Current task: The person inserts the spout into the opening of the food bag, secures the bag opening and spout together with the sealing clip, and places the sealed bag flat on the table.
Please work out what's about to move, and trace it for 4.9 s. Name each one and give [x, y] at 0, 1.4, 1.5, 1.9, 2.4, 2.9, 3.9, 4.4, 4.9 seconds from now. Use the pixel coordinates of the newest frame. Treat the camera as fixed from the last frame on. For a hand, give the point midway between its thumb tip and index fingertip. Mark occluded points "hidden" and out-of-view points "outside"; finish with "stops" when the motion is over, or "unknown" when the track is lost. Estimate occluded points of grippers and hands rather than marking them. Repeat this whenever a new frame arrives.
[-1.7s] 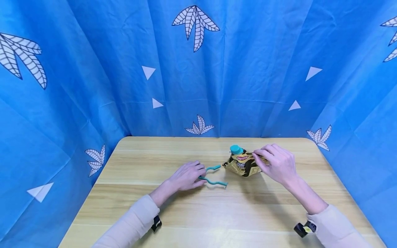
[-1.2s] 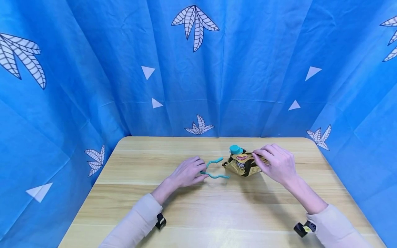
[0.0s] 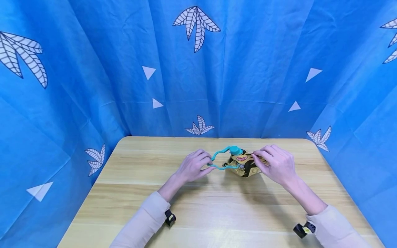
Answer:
teal sealing clip: [220, 161] [229, 154] [230, 154] [232, 153] [234, 153] [236, 153] [239, 154] stops
left hand: [210, 167] [220, 161] [220, 160] [221, 159] [223, 159] [224, 158] stops

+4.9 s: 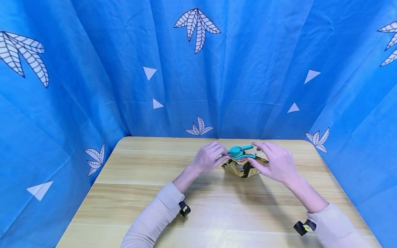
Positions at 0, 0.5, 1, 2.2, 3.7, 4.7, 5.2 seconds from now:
left hand: [226, 157] [226, 157] [227, 157] [235, 154] [233, 154] [235, 156] [236, 157]

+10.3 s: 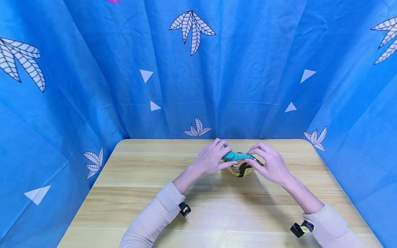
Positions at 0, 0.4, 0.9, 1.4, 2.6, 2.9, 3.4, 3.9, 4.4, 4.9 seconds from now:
teal sealing clip: [235, 157] [232, 157] [226, 156] [219, 155] [214, 155] [213, 155] [212, 154] stops
gold and black chip bag: [240, 167] [238, 166] [233, 164] [228, 163] [224, 162] [224, 162] [224, 163] [225, 166] [225, 170] [225, 171]
teal capped spout: [230, 155] [227, 155] [220, 154] [214, 154] [209, 154] [208, 154] [207, 151] [207, 147] stops
left hand: [231, 159] [229, 158] [222, 157] [216, 157] [205, 159] [203, 159] [201, 157] stops

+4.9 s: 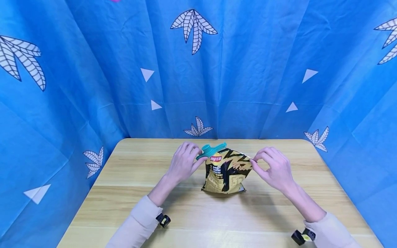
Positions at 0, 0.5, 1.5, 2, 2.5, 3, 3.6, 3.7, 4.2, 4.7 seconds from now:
teal sealing clip: [212, 152] [213, 148] [212, 143] [211, 141] [211, 141] [210, 141] [210, 141] [210, 141] [209, 145] [209, 148]
gold and black chip bag: [226, 172] [227, 170] [225, 166] [226, 165] [225, 164] [224, 164] [223, 165] [223, 165] [223, 168] [223, 171]
teal capped spout: [207, 148] [209, 145] [208, 139] [208, 137] [207, 136] [207, 137] [206, 138] [206, 138] [205, 143] [206, 146]
left hand: [201, 157] [204, 153] [202, 149] [202, 146] [202, 145] [201, 145] [201, 146] [200, 146] [200, 150] [200, 153]
right hand: [251, 160] [252, 157] [249, 149] [247, 146] [245, 144] [243, 143] [240, 145] [240, 146] [239, 149] [238, 151]

